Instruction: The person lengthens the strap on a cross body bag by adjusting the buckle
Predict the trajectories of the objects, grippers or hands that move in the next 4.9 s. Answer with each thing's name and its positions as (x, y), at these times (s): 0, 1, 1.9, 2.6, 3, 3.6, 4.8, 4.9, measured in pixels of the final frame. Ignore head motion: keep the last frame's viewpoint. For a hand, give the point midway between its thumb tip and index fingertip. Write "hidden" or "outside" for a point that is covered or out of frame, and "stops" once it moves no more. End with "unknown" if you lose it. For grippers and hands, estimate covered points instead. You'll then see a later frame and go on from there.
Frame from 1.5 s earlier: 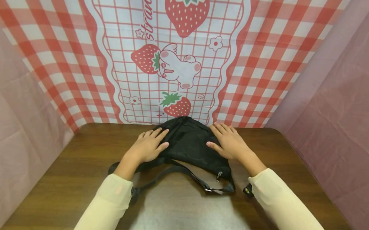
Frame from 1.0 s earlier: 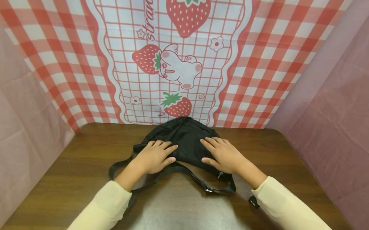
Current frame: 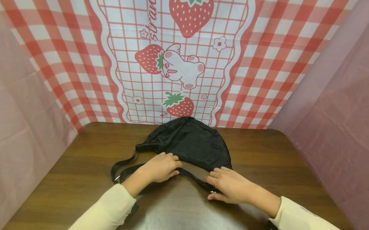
left hand: (184, 170) (176, 161) (198, 143) (198, 138) (195, 138) (194, 138) stops
right hand: (209, 189) (213, 159) (206, 138) (202, 137) (201, 139) (203, 137) (200, 139) (200, 140)

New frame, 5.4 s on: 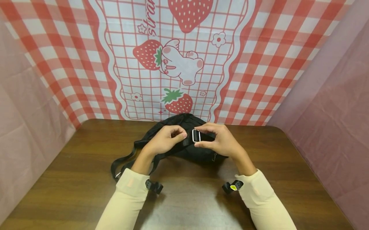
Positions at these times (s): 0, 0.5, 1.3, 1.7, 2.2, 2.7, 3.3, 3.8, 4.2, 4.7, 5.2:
left hand: (190, 135) (192, 135) (192, 135) (193, 135) (189, 138) (191, 139) (194, 141) (192, 142) (193, 141) (192, 142) (189, 143)
right hand: (198, 137) (198, 137) (198, 138) (198, 138) (198, 140) (198, 142) stops

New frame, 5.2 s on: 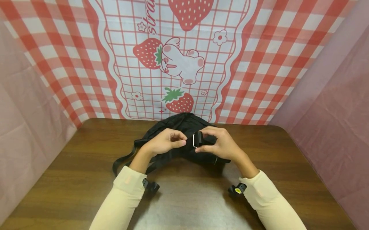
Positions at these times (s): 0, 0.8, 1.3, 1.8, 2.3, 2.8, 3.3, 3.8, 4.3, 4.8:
left hand: (190, 142) (191, 142) (192, 142) (189, 142) (190, 142) (193, 136) (195, 139) (196, 139) stops

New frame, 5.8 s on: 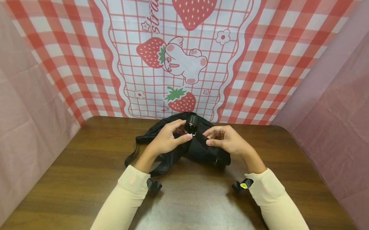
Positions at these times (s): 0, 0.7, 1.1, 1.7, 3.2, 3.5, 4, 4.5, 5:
left hand: (196, 130) (197, 131) (198, 133) (195, 131) (201, 137) stops
right hand: (208, 139) (207, 144) (207, 141) (211, 145) (206, 145) (208, 147) (212, 149) (206, 140) (201, 141)

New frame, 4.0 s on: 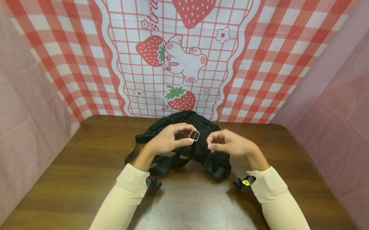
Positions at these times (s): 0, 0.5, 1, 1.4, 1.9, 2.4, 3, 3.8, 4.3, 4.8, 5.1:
left hand: (198, 137) (199, 136) (199, 138) (198, 136) (199, 136) (194, 135) (189, 141) (190, 141) stops
right hand: (212, 148) (206, 138) (201, 139) (201, 139) (200, 139) (201, 139) (200, 142) (199, 142) (198, 144) stops

